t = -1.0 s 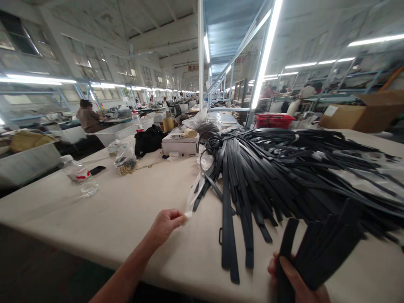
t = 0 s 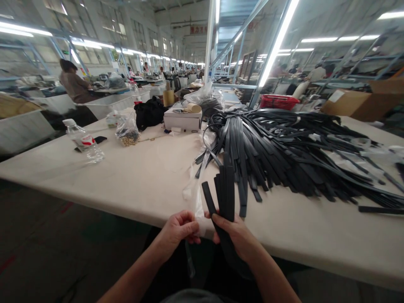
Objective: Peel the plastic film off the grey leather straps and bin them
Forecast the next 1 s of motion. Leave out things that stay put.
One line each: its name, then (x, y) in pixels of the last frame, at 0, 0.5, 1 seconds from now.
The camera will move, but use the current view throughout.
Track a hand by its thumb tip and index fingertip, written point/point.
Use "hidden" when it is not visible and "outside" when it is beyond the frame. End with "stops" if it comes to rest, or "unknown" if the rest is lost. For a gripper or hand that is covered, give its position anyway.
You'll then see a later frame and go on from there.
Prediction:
bunch of grey leather straps: (225, 210) (253, 213) hidden
strip of clear plastic film: (199, 198) (208, 211) (221, 213)
left hand: (200, 222)/(195, 226) (215, 232)/(214, 240) (224, 221)/(222, 224)
right hand: (212, 214)/(205, 216) (234, 221)/(228, 228) unknown

